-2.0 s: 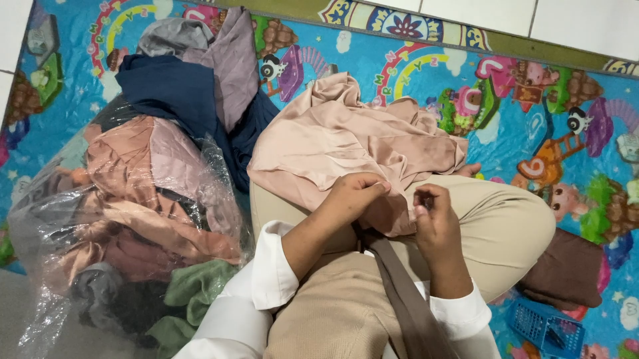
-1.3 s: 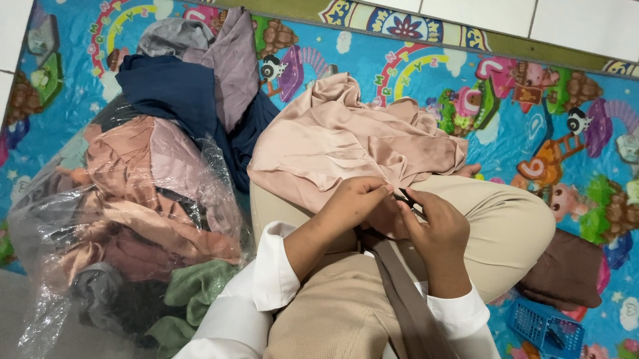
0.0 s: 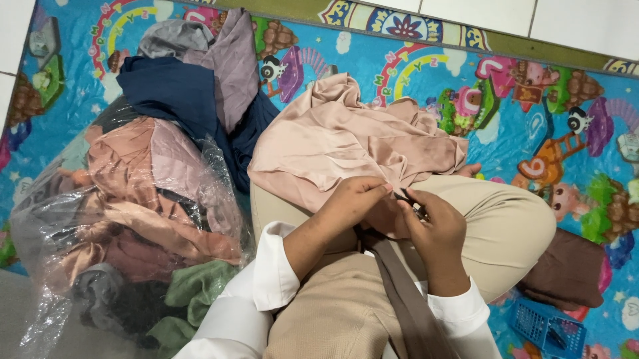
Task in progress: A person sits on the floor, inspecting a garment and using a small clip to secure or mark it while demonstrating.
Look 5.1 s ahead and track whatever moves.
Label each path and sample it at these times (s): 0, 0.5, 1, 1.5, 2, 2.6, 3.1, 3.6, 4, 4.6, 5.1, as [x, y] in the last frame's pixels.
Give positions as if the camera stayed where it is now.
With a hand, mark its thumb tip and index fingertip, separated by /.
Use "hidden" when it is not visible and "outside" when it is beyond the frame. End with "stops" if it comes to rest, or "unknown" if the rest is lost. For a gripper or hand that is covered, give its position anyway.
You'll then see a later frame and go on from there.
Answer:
small black thread snips: [411, 203] [428, 198] [443, 196] [432, 201] [412, 201] [405, 201] [405, 201] [414, 202] [419, 202] [444, 197] [432, 202]
left hand: [385, 192]/[393, 199] [388, 206]/[393, 202] [390, 209]/[395, 202] [383, 195]/[390, 196] [387, 200]/[394, 199] [384, 200]/[391, 199] [385, 198]/[391, 198] [384, 200]/[392, 201] [387, 201]/[392, 201] [380, 211]/[385, 205] [378, 199]/[386, 202]
right hand: [400, 200]/[408, 191] [414, 199]/[428, 189] [432, 196]/[449, 189] [413, 201]/[428, 188] [403, 201]/[411, 191] [402, 199]/[406, 197] [403, 198]/[406, 198] [403, 201]/[413, 193] [404, 201]/[417, 192] [434, 198]/[447, 191] [415, 205]/[430, 192]

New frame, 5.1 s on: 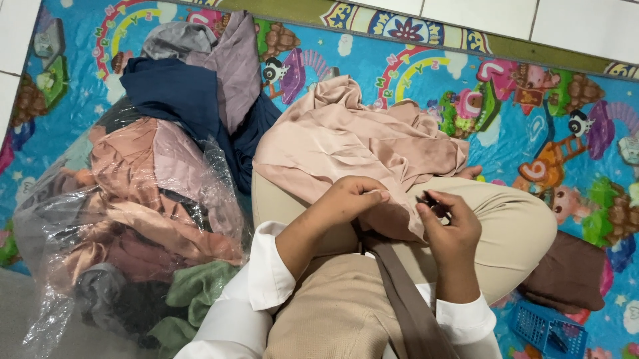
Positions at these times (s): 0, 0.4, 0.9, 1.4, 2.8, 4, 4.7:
small black thread snips: [432, 203] [412, 204] [408, 202] [403, 199] [472, 198] [404, 203] [423, 204]
right hand: [416, 206]/[431, 194] [400, 203]/[410, 194] [400, 201]/[409, 193] [401, 200]/[405, 195] [470, 198]/[486, 193] [394, 207]/[401, 195] [410, 206]/[422, 195]

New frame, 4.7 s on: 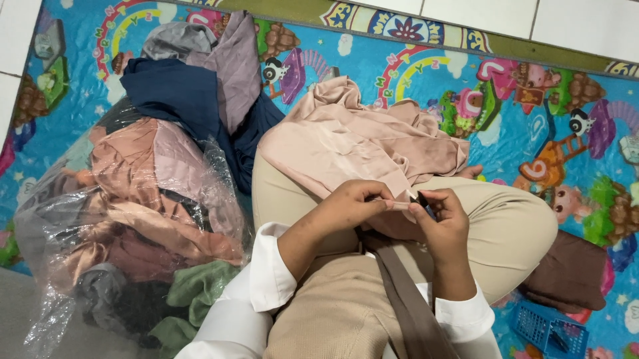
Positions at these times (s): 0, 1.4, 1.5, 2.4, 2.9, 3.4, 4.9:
small black thread snips: [423, 203] [403, 197] [407, 198] [443, 197] [449, 195] [462, 194] [405, 197]
left hand: [386, 208]/[390, 208] [386, 202]/[388, 201] [384, 203]/[388, 203] [387, 216]/[390, 212] [387, 211]/[388, 205] [383, 200]/[389, 197] [384, 187]/[391, 188]
right hand: [410, 206]/[423, 195] [398, 204]/[404, 192] [401, 201]/[407, 190] [441, 197]/[454, 189] [445, 197]/[458, 189] [459, 192]/[475, 188] [400, 196]/[407, 192]

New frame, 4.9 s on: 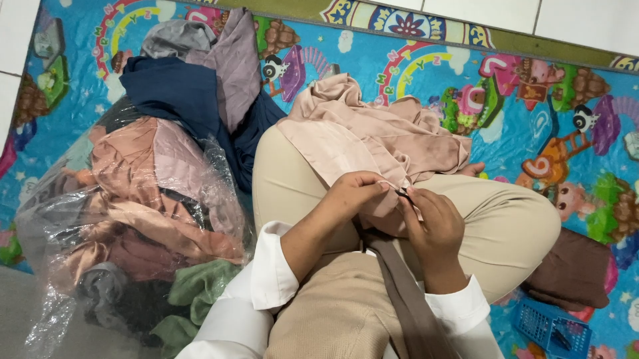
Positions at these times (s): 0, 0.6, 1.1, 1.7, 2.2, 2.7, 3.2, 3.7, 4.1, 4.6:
small black thread snips: [406, 196] [398, 192] [399, 192] [398, 192] [415, 198] [418, 198] [421, 198] [408, 201] [402, 199] [401, 199]
left hand: [385, 186]/[391, 187] [381, 184]/[388, 185] [384, 183]/[390, 185] [383, 184]/[388, 185] [383, 186]/[388, 186] [384, 193]/[390, 193] [382, 192]/[388, 187] [388, 197]/[390, 189] stops

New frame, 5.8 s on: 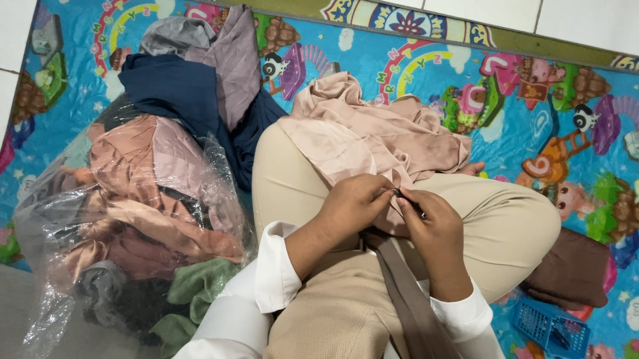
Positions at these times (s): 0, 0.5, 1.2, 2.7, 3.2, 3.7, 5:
pale pink satin garment: [369, 140] [369, 140] [368, 139] [395, 164] [349, 153] [313, 130] [343, 128]
small black thread snips: [406, 199] [405, 198] [418, 198] hidden hidden hidden [448, 219]
left hand: [389, 197]/[390, 188] [388, 196]/[389, 188] [389, 200]/[391, 190] [82, 60]/[61, 31] [5, 65]/outside [35, 83]/[23, 62] [384, 231]/[383, 225]
right hand: [397, 199]/[400, 192] [397, 198]/[399, 192] [406, 197]/[412, 184] unknown

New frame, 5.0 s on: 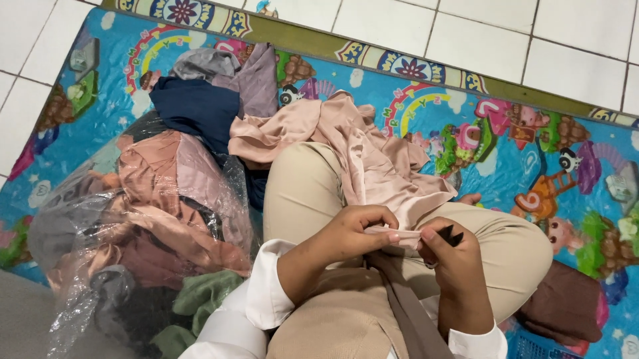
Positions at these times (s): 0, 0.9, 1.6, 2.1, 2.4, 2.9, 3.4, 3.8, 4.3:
small black thread snips: [450, 236] [434, 231] [423, 217] [424, 224] [414, 221] [409, 216] [406, 216] [406, 217] [434, 216]
left hand: [395, 241]/[394, 236] [394, 226]/[396, 227] [392, 219]/[399, 219] [389, 218]/[395, 219] [390, 220]/[397, 222] stops
right hand: [425, 228]/[421, 235] [413, 227]/[413, 220] [423, 222]/[426, 208] [412, 230]/[420, 210] [415, 224]/[417, 213] [415, 218]/[414, 210] [412, 218]/[412, 214] [411, 217]/[411, 214] [419, 218]/[424, 205]

